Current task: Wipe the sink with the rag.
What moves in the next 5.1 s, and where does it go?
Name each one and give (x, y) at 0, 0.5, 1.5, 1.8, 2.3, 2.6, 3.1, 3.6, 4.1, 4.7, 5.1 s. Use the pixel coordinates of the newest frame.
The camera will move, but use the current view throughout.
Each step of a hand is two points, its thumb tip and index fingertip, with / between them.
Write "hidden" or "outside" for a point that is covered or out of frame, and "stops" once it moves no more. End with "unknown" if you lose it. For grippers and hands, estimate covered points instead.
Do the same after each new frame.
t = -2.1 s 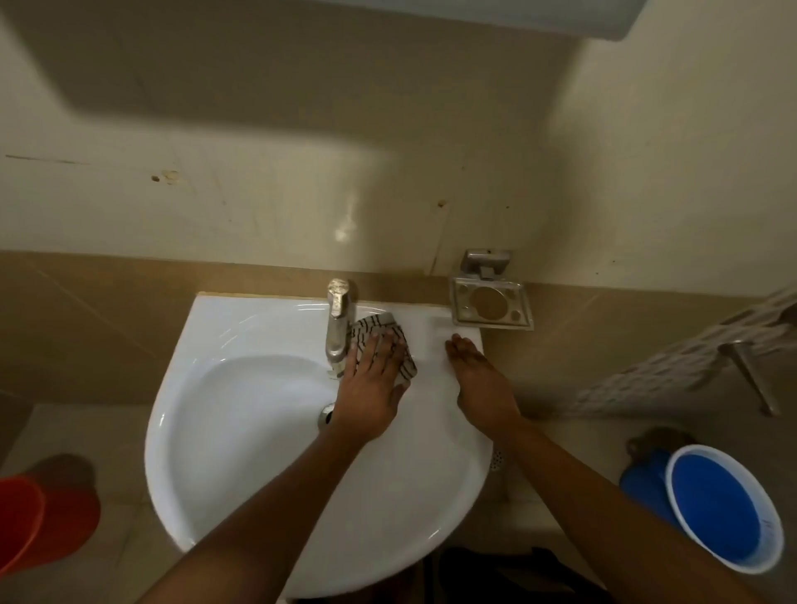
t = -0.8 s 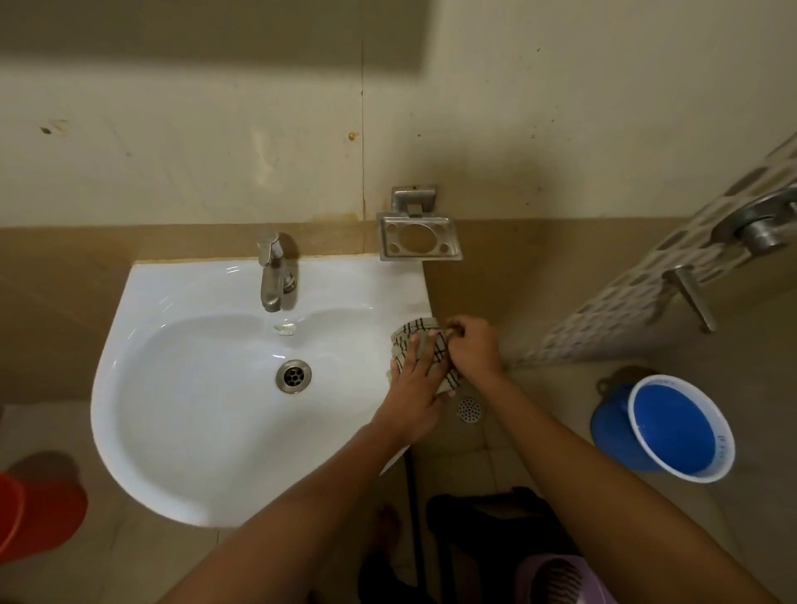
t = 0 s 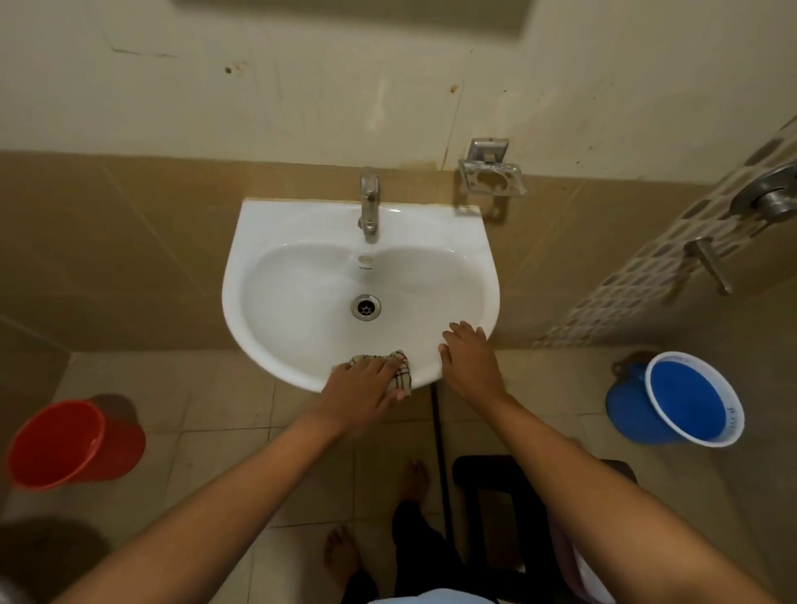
beige plaid rag: (379, 372) (321, 369) (265, 319) (271, 272) (286, 320) (348, 349) (432, 318) (442, 280) (399, 263) (332, 261) (349, 291)
left hand: (402, 388)/(396, 358) (350, 384)/(344, 369) (280, 340)/(286, 323) (279, 305)/(288, 278) (308, 344)/(309, 322) (384, 363)/(369, 346) (466, 312)/(461, 332) (439, 255)/(441, 271) (370, 258)/(388, 253) (303, 246)/(314, 242) (381, 306)/(361, 288)
right hand: (447, 345)/(446, 344) (447, 352)/(444, 366) (438, 346)/(440, 358) (433, 338)/(439, 339) (448, 319)/(459, 306) (471, 313)/(472, 294) (481, 306)/(476, 282) (484, 303)/(481, 273) (486, 310)/(480, 277) (482, 311)/(478, 276) (479, 308)/(476, 277)

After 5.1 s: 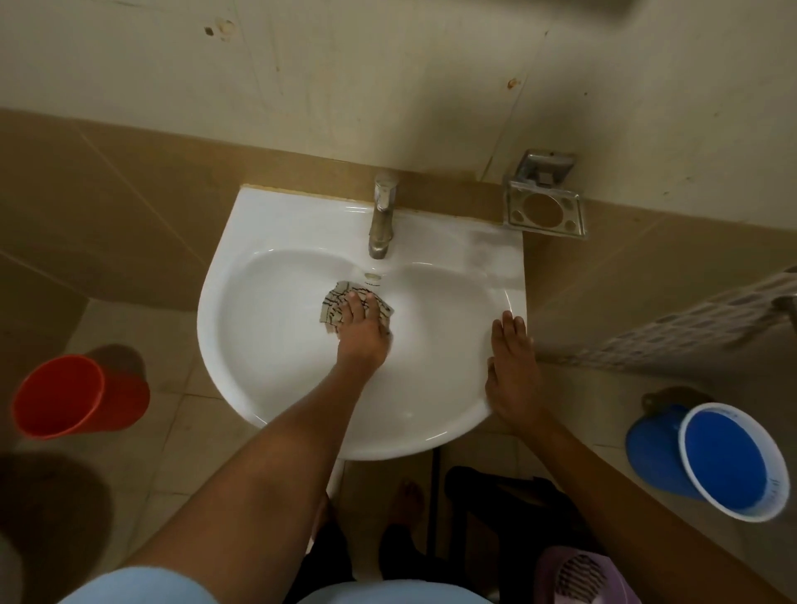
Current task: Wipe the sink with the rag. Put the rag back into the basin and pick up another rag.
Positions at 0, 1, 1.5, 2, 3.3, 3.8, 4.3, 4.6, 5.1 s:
beige plaid rag: (352, 305) (314, 325) (410, 366) (382, 368) outside outside outside outside outside
dark maroon checkered rag: hidden hidden hidden hidden hidden hidden hidden outside (605, 594)
left hand: (385, 329)/(367, 302) (335, 367)/(337, 352) (407, 346)/(422, 339) (370, 363)/(376, 339) outside outside outside outside (593, 595)/(588, 576)
right hand: (497, 359)/(501, 320) (493, 357)/(496, 321) (459, 352)/(475, 310) (403, 366)/(400, 349) outside outside outside outside outside

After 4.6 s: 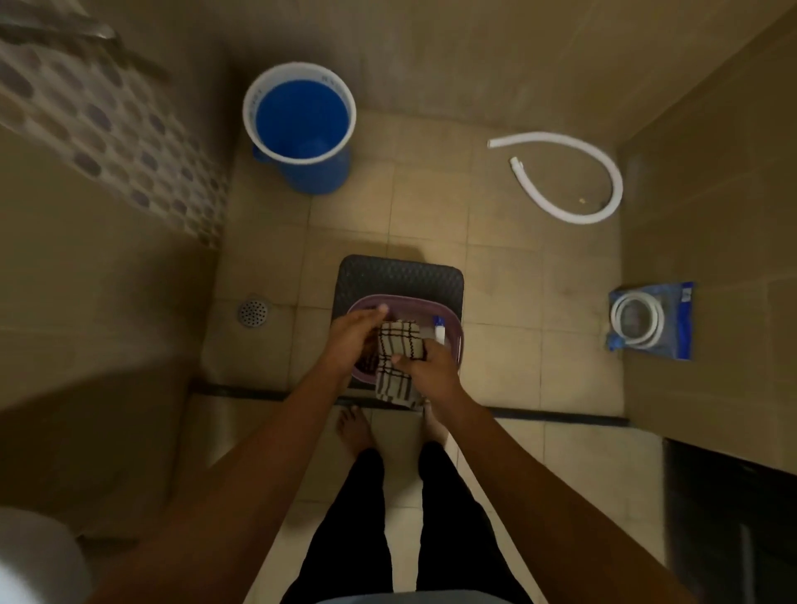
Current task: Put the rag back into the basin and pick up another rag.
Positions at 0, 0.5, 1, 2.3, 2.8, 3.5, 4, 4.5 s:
beige plaid rag: (398, 361) (408, 388) (411, 391) (371, 332) (379, 326) (385, 370) (395, 440) hidden
dark maroon checkered rag: (369, 350) (378, 322) (382, 329) (322, 348) (327, 348) (364, 346) (364, 366) outside
left hand: (388, 315)/(389, 322) (379, 334)/(369, 329) (377, 338)/(372, 330) (326, 347)/(312, 328) (331, 347)/(317, 327) (360, 346)/(343, 312) (332, 387)/(331, 359) outside
right hand: (391, 358)/(397, 345) (402, 383)/(413, 375) (407, 387)/(418, 375) (370, 341)/(385, 324) (361, 364)/(371, 324) (379, 328)/(351, 334) (384, 323)/(337, 344) outside/(149, 525)

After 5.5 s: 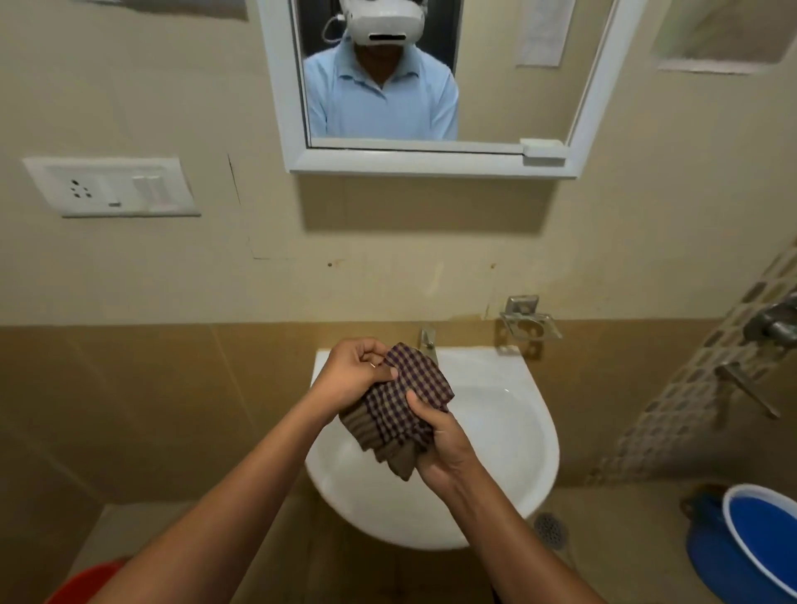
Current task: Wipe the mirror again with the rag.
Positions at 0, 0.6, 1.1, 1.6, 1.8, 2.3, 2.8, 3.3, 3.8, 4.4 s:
dark maroon checkered rag: (398, 407) (496, 189) outside outside outside outside outside outside outside outside
left hand: (394, 374)/(395, 365) (381, 132)/(376, 100) outside outside outside outside outside outside outside outside
right hand: (402, 394)/(393, 387) (524, 158)/(503, 155) outside outside outside outside outside outside outside outside

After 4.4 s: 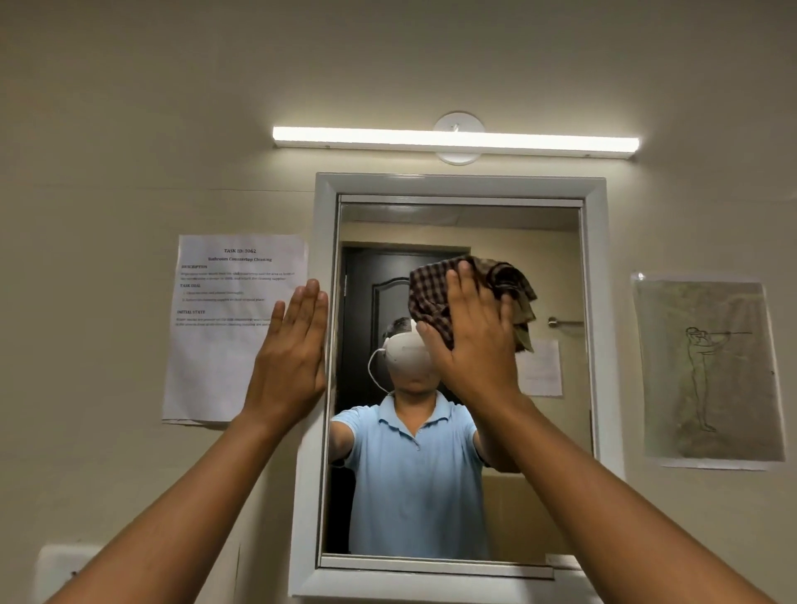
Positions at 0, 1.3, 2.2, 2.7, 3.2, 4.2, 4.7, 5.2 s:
dark maroon checkered rag: (472, 303) (505, 288) (421, 327) (368, 400) (465, 399) (396, 415) (360, 523) (499, 515)
left hand: (314, 350)/(321, 291) (319, 357)/(326, 302) (310, 375)/(321, 320) (301, 399)/(298, 347) (314, 438)/(318, 380) (315, 452)/(315, 399) (296, 498)/(303, 438) (301, 515)/(304, 452)
right hand: (423, 321)/(452, 272) (465, 317)/(480, 262) (378, 355)/(401, 298) (337, 445)/(337, 383) (438, 442)/(437, 378) (356, 454)/(373, 388) (339, 576)/(331, 503) (456, 557)/(482, 484)

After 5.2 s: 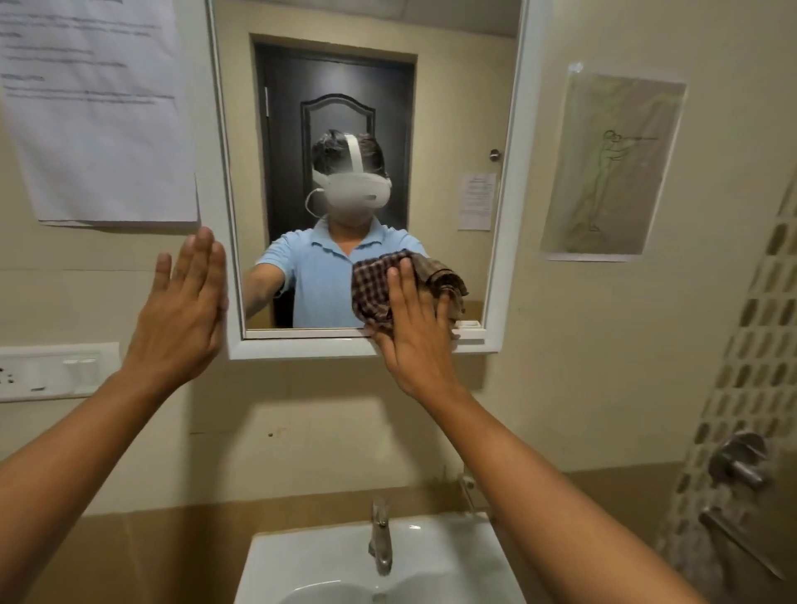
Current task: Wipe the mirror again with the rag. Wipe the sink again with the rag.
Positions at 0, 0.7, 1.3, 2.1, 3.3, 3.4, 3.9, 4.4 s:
dark maroon checkered rag: (407, 291) (464, 278) (299, 339) (427, 522) (432, 546) (445, 541) (489, 561) (435, 543)
left hand: (220, 297)/(213, 241) (224, 296)/(216, 240) (223, 304)/(217, 251) (293, 527)/(280, 470) (321, 581)/(292, 552) (320, 582)/(291, 552) (320, 583)/(292, 554) (312, 585)/(292, 551)
right hand: (368, 324)/(394, 269) (432, 263)/(488, 267) (301, 379)/(264, 346) (433, 547)/(430, 500) (409, 565)/(408, 534) (424, 554)/(425, 530) (478, 565)/(493, 536) (396, 567)/(410, 530)

